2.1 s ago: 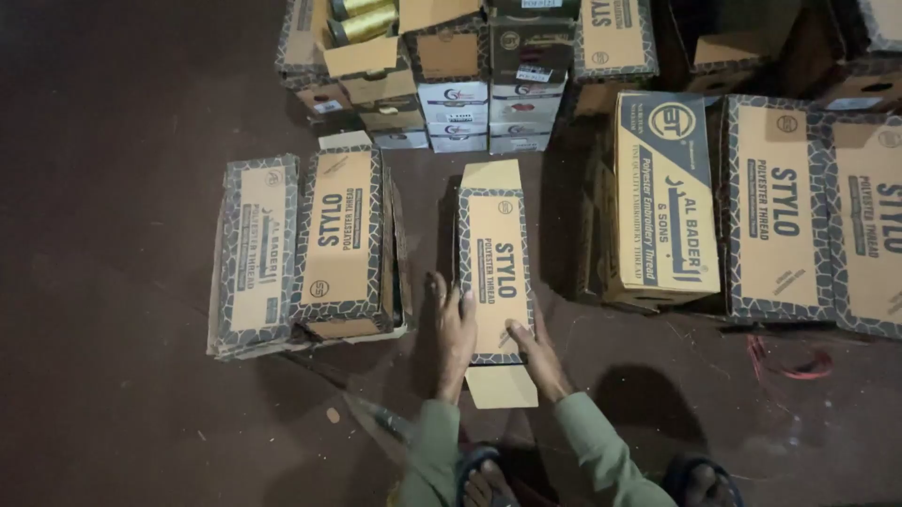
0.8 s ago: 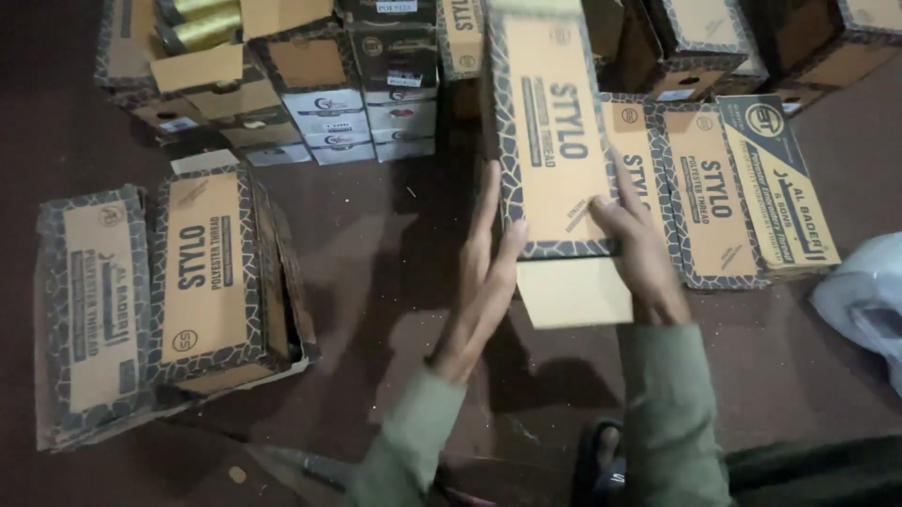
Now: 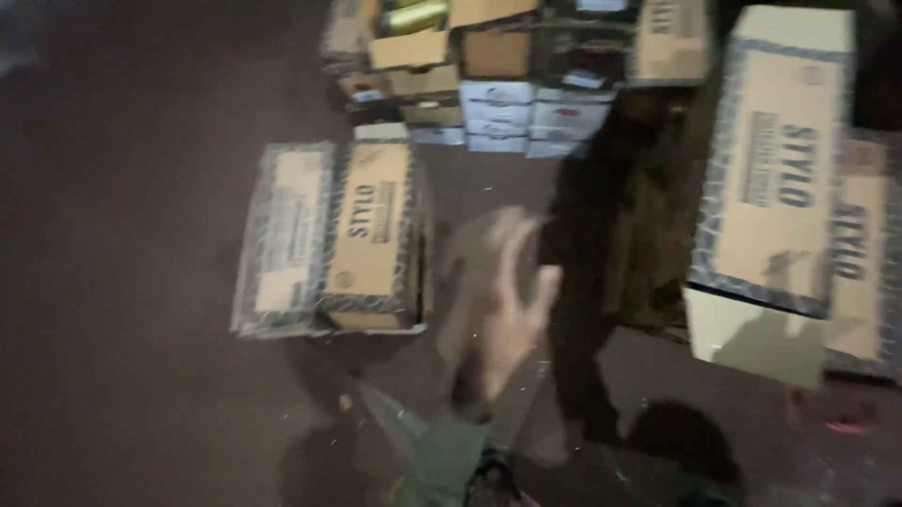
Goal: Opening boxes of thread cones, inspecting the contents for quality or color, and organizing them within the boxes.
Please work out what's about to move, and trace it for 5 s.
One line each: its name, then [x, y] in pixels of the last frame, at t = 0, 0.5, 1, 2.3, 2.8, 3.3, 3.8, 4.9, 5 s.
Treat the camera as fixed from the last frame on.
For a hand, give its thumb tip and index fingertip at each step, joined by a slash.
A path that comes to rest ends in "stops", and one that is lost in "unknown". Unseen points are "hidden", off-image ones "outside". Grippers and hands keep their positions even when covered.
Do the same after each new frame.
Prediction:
brown STYLO thread box: [371, 225] [383, 212] [537, 224] [543, 271] [538, 272] [535, 274] [545, 265] [564, 271] [567, 264]
left hand: [557, 270]/[533, 219] [422, 274]/[350, 224] [556, 313]/[495, 261] [550, 294]/[503, 266] [513, 284]/[490, 274] [519, 292]/[482, 271] [482, 257]/[491, 273] [454, 290]/[448, 323] [433, 315]/[465, 294]
right hand: [666, 263]/[680, 218] [489, 359]/[490, 322] [570, 275]/[539, 270] [582, 305]/[548, 306] [581, 308]/[550, 311] [579, 304]/[546, 308] [588, 299]/[551, 303] [604, 327]/[570, 321] [607, 330]/[573, 318]

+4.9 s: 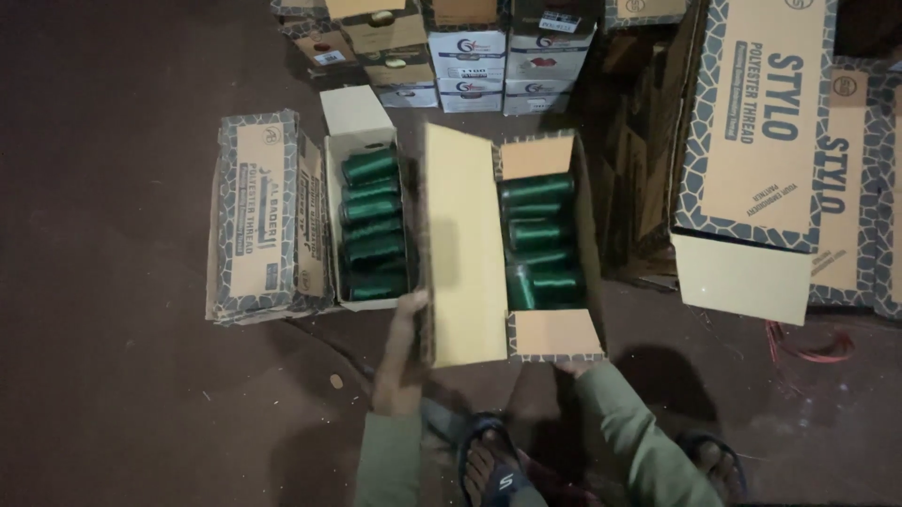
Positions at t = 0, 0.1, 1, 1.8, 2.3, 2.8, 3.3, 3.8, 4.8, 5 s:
brown STYLO thread box: [543, 246] [545, 238] [489, 247] [518, 257] [513, 255] [514, 252] [526, 227] [561, 186] [557, 178] [557, 178]
faded thread box with cream lining: [369, 218] [369, 218] [369, 218] [369, 218] [369, 218] [369, 218] [369, 218] [369, 218] [471, 256] [476, 254]
left hand: [430, 278]/[428, 312] [411, 306]/[443, 281] [534, 302]/[472, 235] [569, 246]/[572, 210] [560, 200]/[543, 148] [554, 194]/[541, 154] [493, 258]/[470, 230] [551, 238]/[531, 204] [398, 347]/[400, 333] [431, 340]/[402, 324]
right hand: [588, 299]/[554, 296] [591, 300]/[557, 292] [554, 277]/[518, 279] [545, 275]/[538, 263] [534, 291]/[557, 278] [540, 283]/[560, 280] [550, 264]/[545, 274] [564, 285]/[577, 299] [497, 288]/[502, 258] [494, 308]/[509, 268]

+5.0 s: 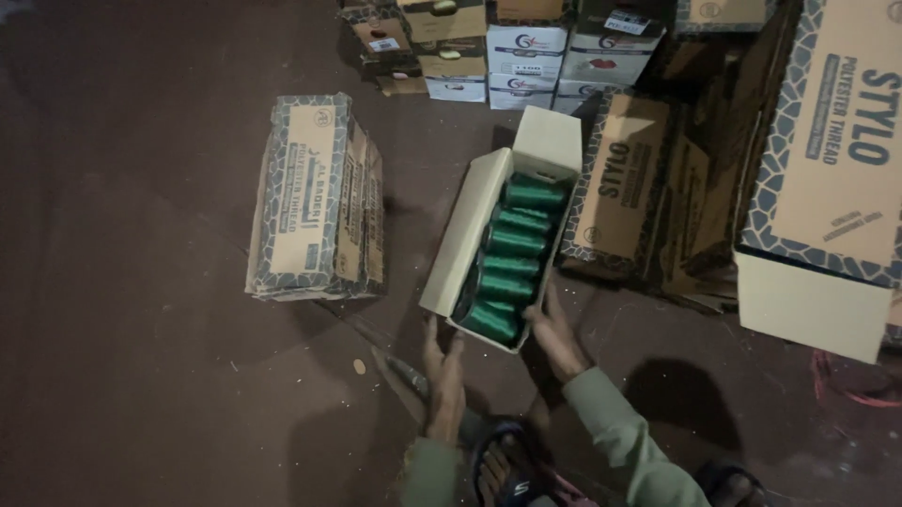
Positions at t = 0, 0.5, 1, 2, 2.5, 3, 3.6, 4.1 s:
faded thread box with cream lining: [510, 251] [496, 270] [490, 261] stops
green thread cone: hidden hidden hidden hidden hidden [490, 270] [535, 217] [524, 243]
left hand: [459, 332]/[430, 313] [429, 350]/[370, 349] [443, 330]/[423, 309] [439, 300]/[425, 288] [424, 307]/[405, 284] [439, 311]/[431, 290] [478, 330]/[499, 285] [477, 317]/[488, 306]
right hand: [527, 306]/[545, 267] [532, 242]/[552, 241] [536, 150]/[534, 149] [458, 315]/[449, 286] [461, 334]/[456, 306] [498, 287]/[483, 264] [550, 213]/[571, 180] [540, 263]/[534, 221]

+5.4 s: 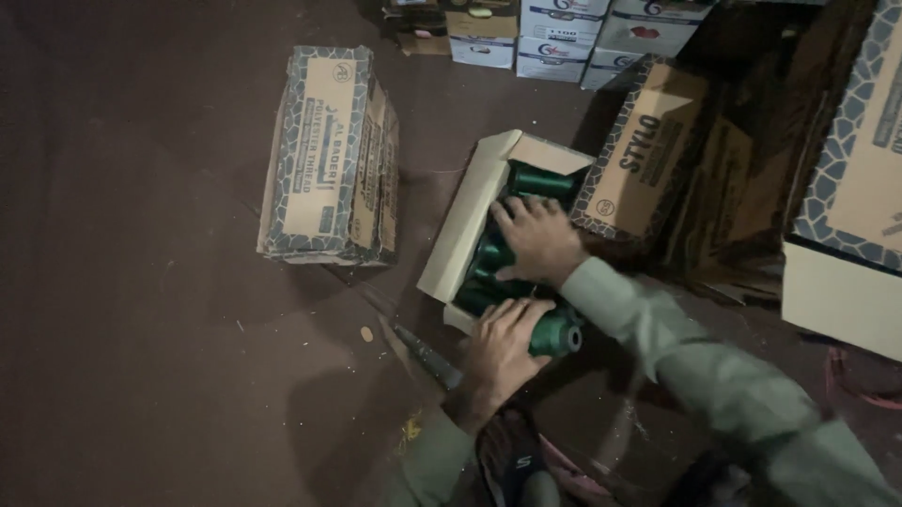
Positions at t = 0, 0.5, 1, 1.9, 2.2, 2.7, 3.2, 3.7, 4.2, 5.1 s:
green thread cone: [552, 334] [518, 313] [502, 279] [513, 276] [515, 274] [515, 277] [517, 283] [470, 258] [462, 264] [516, 271]
green thread cone: hidden [537, 289] [517, 258] hidden hidden hidden hidden [496, 244] [498, 234] [513, 216]
left hand: [549, 354]/[554, 308] [528, 329]/[523, 284] [505, 297]/[507, 251] [505, 299]/[510, 261] [508, 297]/[512, 258] [506, 298]/[511, 260] [507, 301]/[514, 261] [509, 259]/[487, 249] [505, 256]/[492, 244] [513, 258]/[518, 253]
right hand: [497, 279]/[493, 210] [503, 215]/[510, 157] [517, 199]/[533, 163] [532, 171]/[540, 149] [522, 202]/[533, 170] [528, 200]/[531, 170] [537, 197]/[536, 178] [520, 196]/[523, 183] [497, 245]/[495, 224] [523, 238]/[523, 214]

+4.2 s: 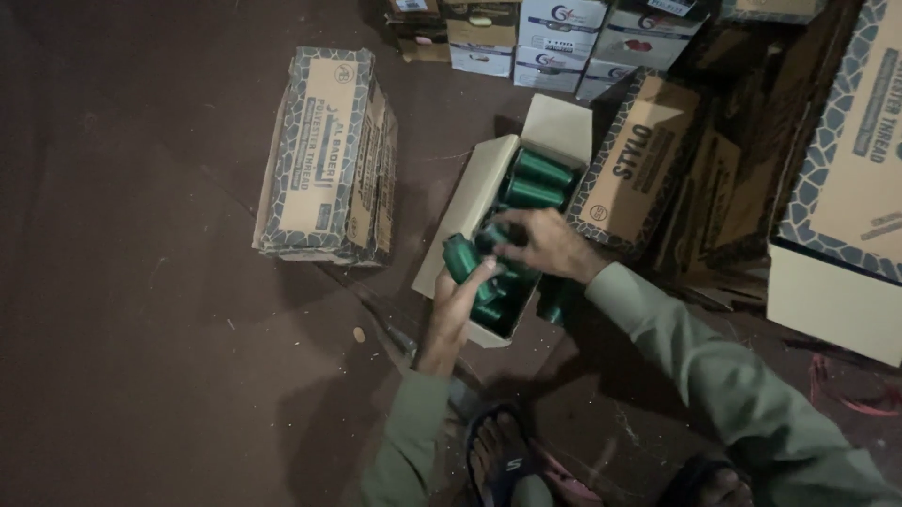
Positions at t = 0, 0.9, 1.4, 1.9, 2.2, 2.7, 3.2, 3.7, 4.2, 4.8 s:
faded thread box with cream lining: [507, 237] [507, 237] [507, 237] [507, 237] [507, 237] [507, 237] [510, 235] [512, 233] [529, 226] [527, 227]
green thread cone: [462, 261] [513, 271] [509, 265] [502, 259] [502, 259] [502, 259] [502, 259] [502, 259] hidden hidden
green thread cone: [496, 237] [510, 221] [524, 220] [524, 220] [524, 220] [524, 220] [524, 220] [524, 220] hidden hidden
green thread cone: [554, 303] [554, 303] [554, 303] [566, 277] [573, 263] [484, 285] [488, 295] hidden hidden hidden
left hand: [503, 258]/[489, 247] [510, 262]/[514, 257] [513, 261]/[503, 237] [486, 268]/[498, 242] [468, 256]/[468, 236] [417, 309]/[414, 290] [439, 318]/[437, 295] [469, 286]/[455, 275] [521, 346]/[500, 268] [528, 284]/[530, 269]
right hand: [494, 247]/[493, 228] [520, 243]/[520, 220] [566, 225]/[569, 219] [561, 293]/[594, 253] [554, 292]/[570, 223] [484, 315]/[487, 279] [569, 152]/[604, 116] [550, 179]/[547, 179] [586, 160]/[598, 135] [575, 165]/[591, 144]

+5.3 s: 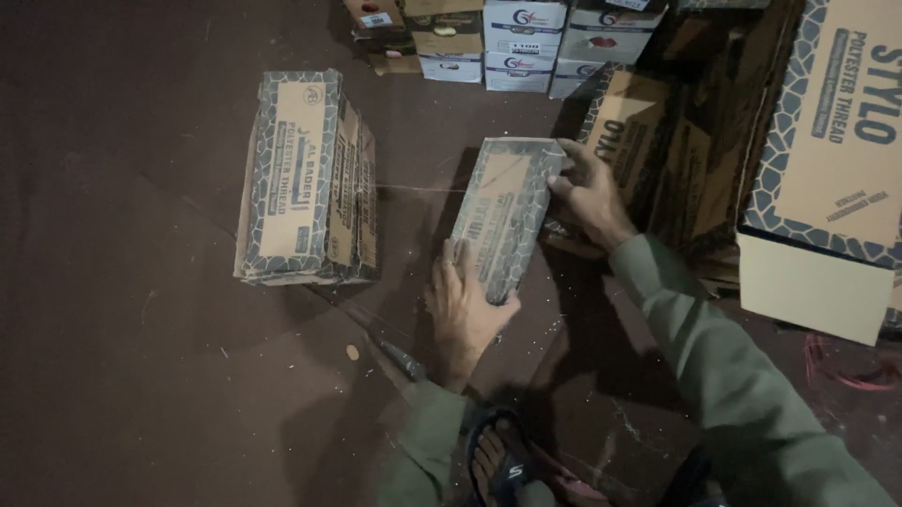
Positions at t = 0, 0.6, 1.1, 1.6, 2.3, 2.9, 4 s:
left hand: [512, 297]/[465, 243] [510, 298]/[469, 247] [522, 288]/[466, 250] [529, 288]/[472, 248] [440, 249]/[452, 237] [452, 262]/[461, 258] [522, 283]/[455, 231]
right hand: [546, 185]/[558, 140] [543, 175]/[541, 142] [550, 185]/[548, 157] [528, 202]/[538, 167] [455, 241]/[446, 230] [488, 247]/[496, 252] [546, 249]/[536, 218]

